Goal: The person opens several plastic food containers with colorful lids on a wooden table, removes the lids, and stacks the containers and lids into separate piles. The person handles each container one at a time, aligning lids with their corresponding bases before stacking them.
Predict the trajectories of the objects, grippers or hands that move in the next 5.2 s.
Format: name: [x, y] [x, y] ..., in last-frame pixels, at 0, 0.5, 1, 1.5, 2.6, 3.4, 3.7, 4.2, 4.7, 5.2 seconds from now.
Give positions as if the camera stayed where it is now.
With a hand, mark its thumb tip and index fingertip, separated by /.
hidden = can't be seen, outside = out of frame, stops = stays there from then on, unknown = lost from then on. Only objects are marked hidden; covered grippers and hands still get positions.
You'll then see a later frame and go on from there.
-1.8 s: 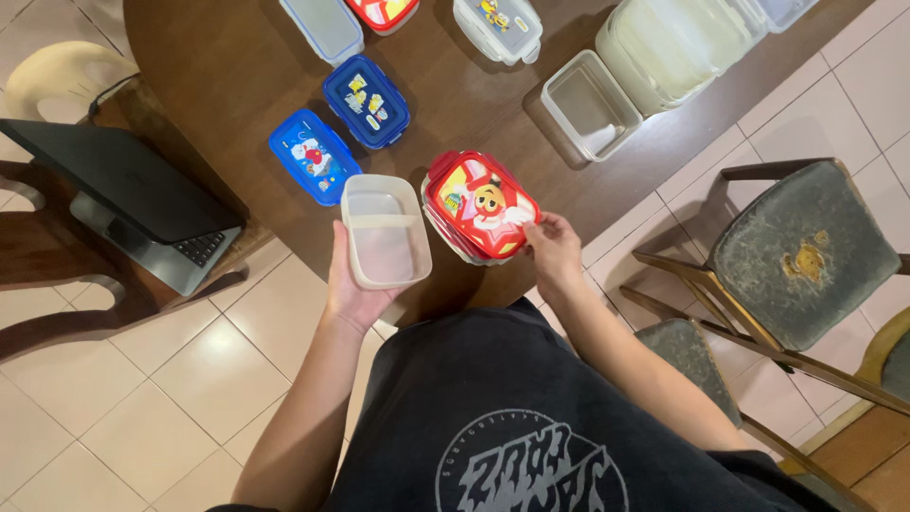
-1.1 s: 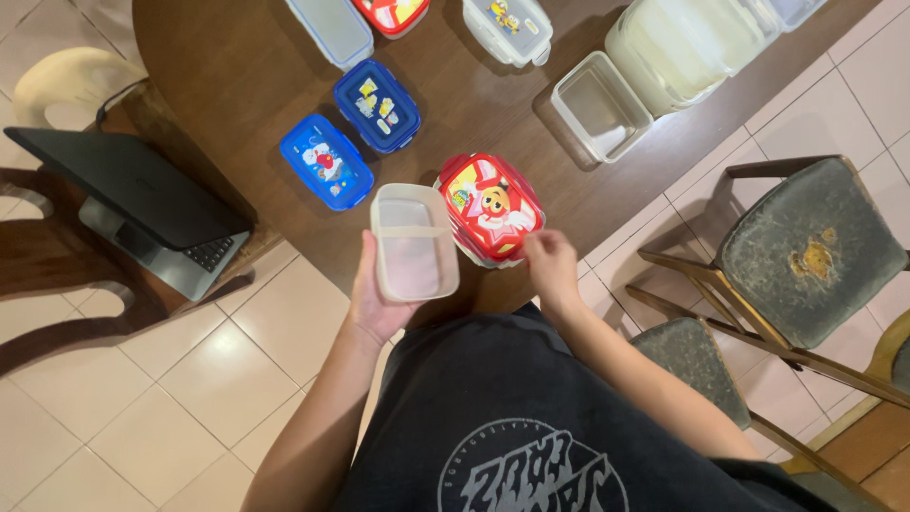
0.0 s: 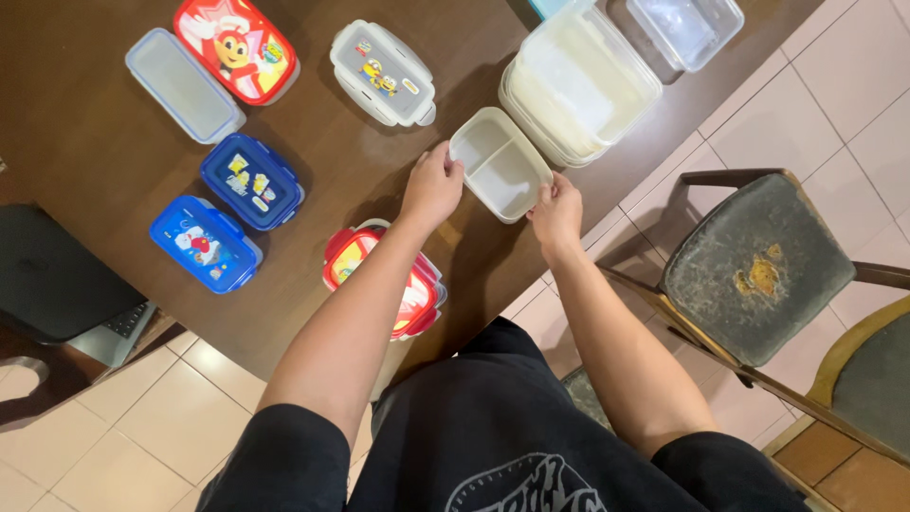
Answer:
red Jollibee lid: [236, 47] [236, 47] [236, 47] [236, 47] [218, 62] [241, 289] [300, 334] [355, 366] [364, 393] [372, 463]
translucent divided container: hidden hidden hidden hidden hidden [232, 260] [279, 291] [315, 320] [333, 351] [382, 398]
left hand: [459, 164]/[451, 154] [463, 171]/[444, 143] [367, 194]/[358, 177] [229, 259]/[229, 246] [219, 208]/[225, 197] [222, 277]/[295, 249] [258, 310]/[343, 284] [297, 345]/[389, 307] [311, 352]/[399, 325] [375, 372]/[415, 391]
right hand: [543, 183]/[540, 172] [544, 189]/[556, 176] [467, 183]/[467, 175] [312, 187]/[317, 183] [273, 103]/[291, 111] [328, 318]/[324, 326] [377, 329]/[383, 345] [418, 360]/[424, 367] [408, 377]/[426, 326] [413, 400]/[416, 348]

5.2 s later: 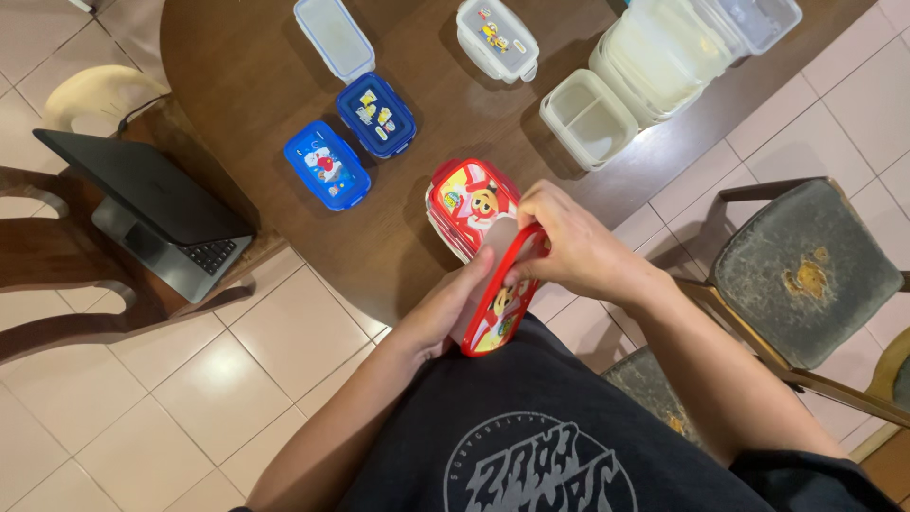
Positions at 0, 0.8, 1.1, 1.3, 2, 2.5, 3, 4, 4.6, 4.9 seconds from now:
red Jollibee lid: [505, 292] [517, 282] [509, 299] [526, 315] [547, 322] [560, 332] [576, 282] [526, 198] [488, 205] [483, 209]
translucent divided container: [483, 277] [486, 277] [478, 294] [499, 310] [516, 312] [517, 326] [475, 257] [462, 238] [417, 248] [421, 252]
left hand: [484, 249]/[511, 280] [486, 246]/[519, 247] [487, 247]/[501, 211] [512, 244]/[521, 214] [532, 340]/[517, 242] [531, 388]/[507, 268] [415, 202]/[466, 163] [431, 221]/[434, 201] [388, 229]/[386, 222] [394, 230]/[394, 221]
right hand: [512, 282]/[527, 228] [518, 267]/[518, 219] [515, 277]/[511, 234] [516, 221]/[524, 225] [564, 191]/[544, 231] [528, 260]/[539, 234] [651, 137]/[627, 203] [564, 226]/[561, 197] [527, 199]/[530, 188] [519, 203]/[526, 188]

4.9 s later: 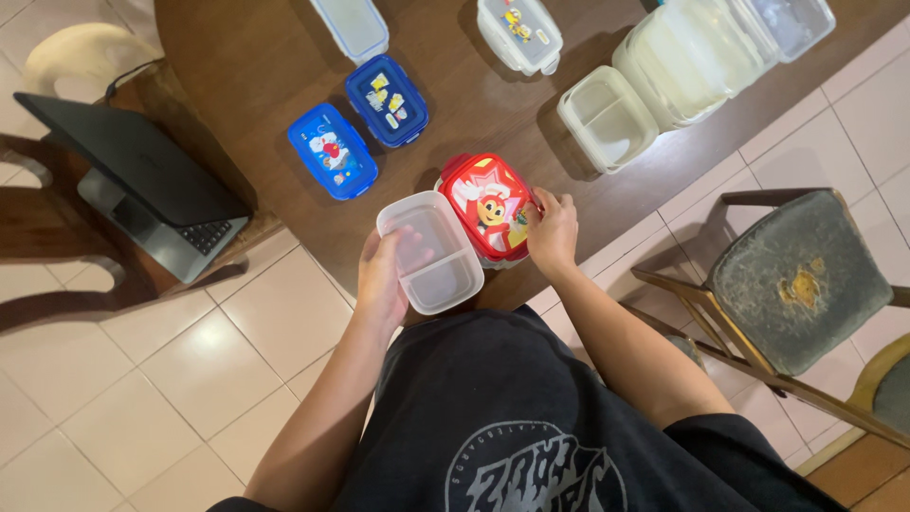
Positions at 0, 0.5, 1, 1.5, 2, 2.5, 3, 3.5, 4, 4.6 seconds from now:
red Jollibee lid: [492, 208] [478, 221] stops
translucent divided container: [429, 252] [495, 205] [599, 130] [599, 125] [604, 114] stops
bright blue cartoon lid: [331, 151] [331, 151] [331, 151] [331, 151] [331, 151] [331, 151] [306, 173] [374, 220] [465, 227] [492, 246]
left hand: [403, 228]/[402, 218] [455, 181]/[444, 161] [547, 110]/[542, 100] [552, 108]/[539, 96] [480, 146]/[479, 138] [331, 195]/[334, 186] [284, 179]/[286, 178] [346, 228]/[352, 213] [442, 224]/[447, 204] [475, 255]/[457, 210]
right hand: [530, 204]/[537, 189] [544, 257]/[540, 239] [628, 176]/[643, 154] [628, 170]/[648, 153] [598, 187]/[604, 164] [387, 194]/[390, 179] [347, 191]/[355, 176] [410, 224]/[414, 221] [496, 236]/[497, 227] [514, 228]/[521, 195]

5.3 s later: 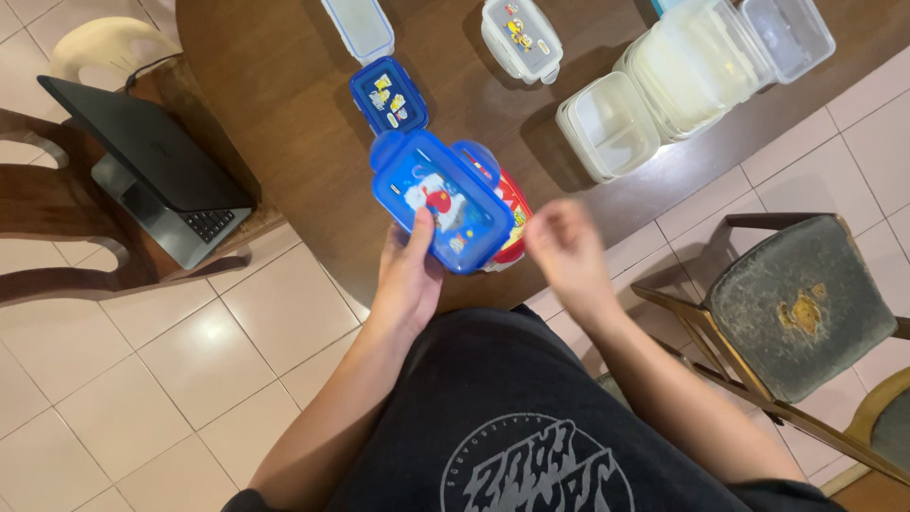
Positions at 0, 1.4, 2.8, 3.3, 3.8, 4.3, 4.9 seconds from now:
bright blue cartoon lid: [442, 201] [487, 220] [453, 158] [400, 253] stops
clear clip-lock container base: hidden hidden [652, 203] [569, 207] [569, 208] [638, 151] [635, 131]
left hand: [419, 211]/[428, 195] [459, 226]/[449, 224] [424, 182]/[422, 168] [376, 269]/[366, 256] [419, 232]/[412, 216] [608, 170]/[599, 158] [606, 157]/[591, 143]
right hand: [525, 221]/[528, 212] [512, 238]/[503, 224] [699, 226]/[657, 200] [608, 221]/[588, 208] [600, 227]/[584, 215] [673, 152]/[677, 145] [676, 151]/[688, 128]

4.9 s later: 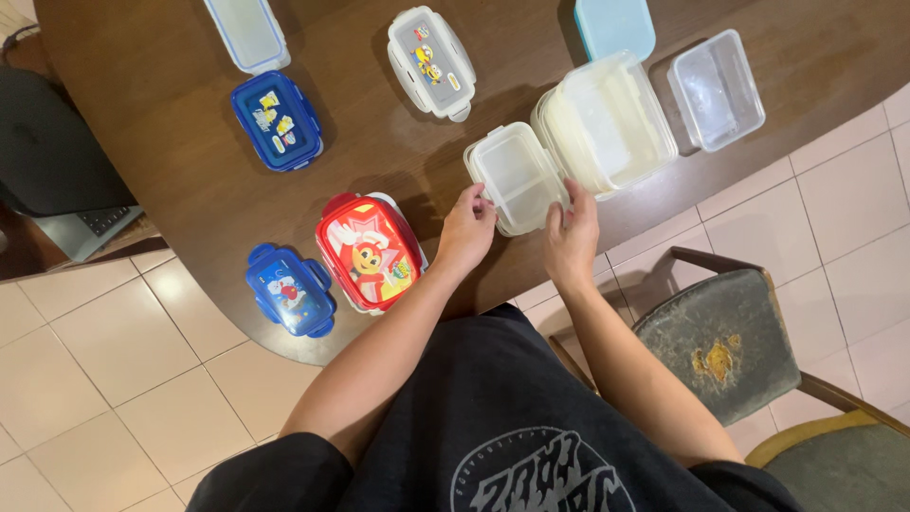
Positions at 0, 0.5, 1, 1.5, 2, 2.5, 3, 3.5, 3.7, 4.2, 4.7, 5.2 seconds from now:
dark blue cartoon lid: [277, 121] [277, 121] [285, 131] [301, 163] [299, 171] [380, 242] [415, 308] [391, 228] [396, 222] [427, 246] [439, 251] [434, 246]
left hand: [490, 203]/[481, 184] [417, 205]/[411, 182] [264, 164]/[255, 155] [273, 182]/[267, 178] [265, 188]/[267, 170] [362, 260]/[350, 212] [394, 306]/[404, 268] [363, 236]/[375, 221] [376, 236]/[375, 217] [397, 249]/[398, 234] [403, 255]/[393, 250] [397, 255]/[388, 245]
right hand: [557, 203]/[570, 180] [504, 223]/[503, 201] [320, 146]/[333, 131] [318, 164]/[331, 151] [315, 176]/[331, 166] [409, 224]/[410, 200] [435, 283]/[447, 278] [435, 278]/[432, 277] [433, 263]/[429, 285] [459, 269]/[450, 243] [462, 267]/[456, 242] [482, 250]/[440, 245]

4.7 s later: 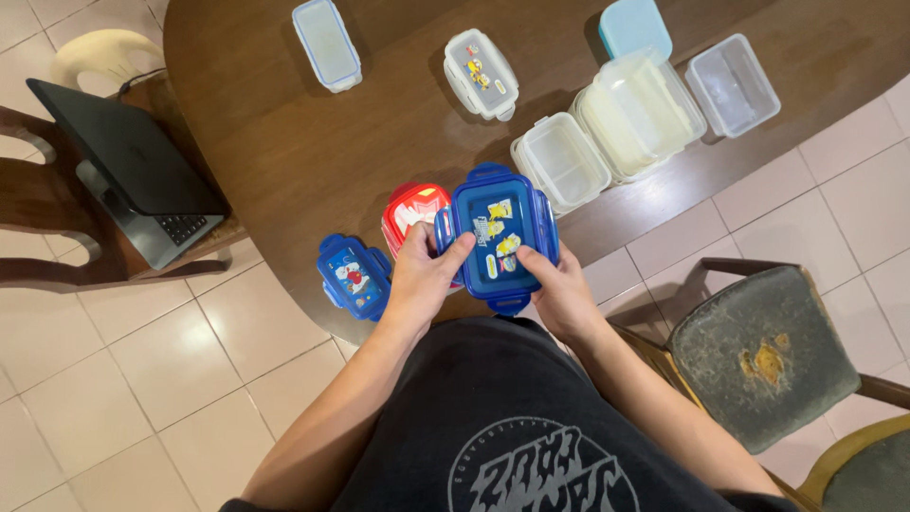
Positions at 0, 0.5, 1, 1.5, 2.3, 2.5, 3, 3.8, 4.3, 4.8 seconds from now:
dark blue cartoon lid: [499, 238] [495, 232] [446, 227] [347, 275] [338, 283] stops
clear clip-lock container base: hidden hidden [535, 211] [495, 226] [441, 264] [468, 239] [553, 165] stops
clear rectangular tub: [732, 85] [732, 85] [732, 85] [732, 85] [732, 85] [732, 85] [732, 85] [732, 85] [732, 85] [719, 117]
left hand: [469, 237]/[457, 235] [465, 236]/[454, 228] [413, 236]/[414, 225] [322, 286]/[322, 282] [328, 267]/[318, 255] [430, 251]/[424, 230] [532, 178]/[518, 168] [492, 224]/[492, 213] [600, 146]/[600, 135] [733, 63]/[723, 60]
right hand: [525, 248]/[515, 228] [545, 231]/[502, 230] [586, 213]/[534, 206] [524, 235]/[514, 226] [462, 273]/[461, 260] [495, 247]/[503, 242] [593, 168]/[601, 160] [574, 211]/[577, 191] [693, 127]/[697, 116] [758, 117]/[769, 107]

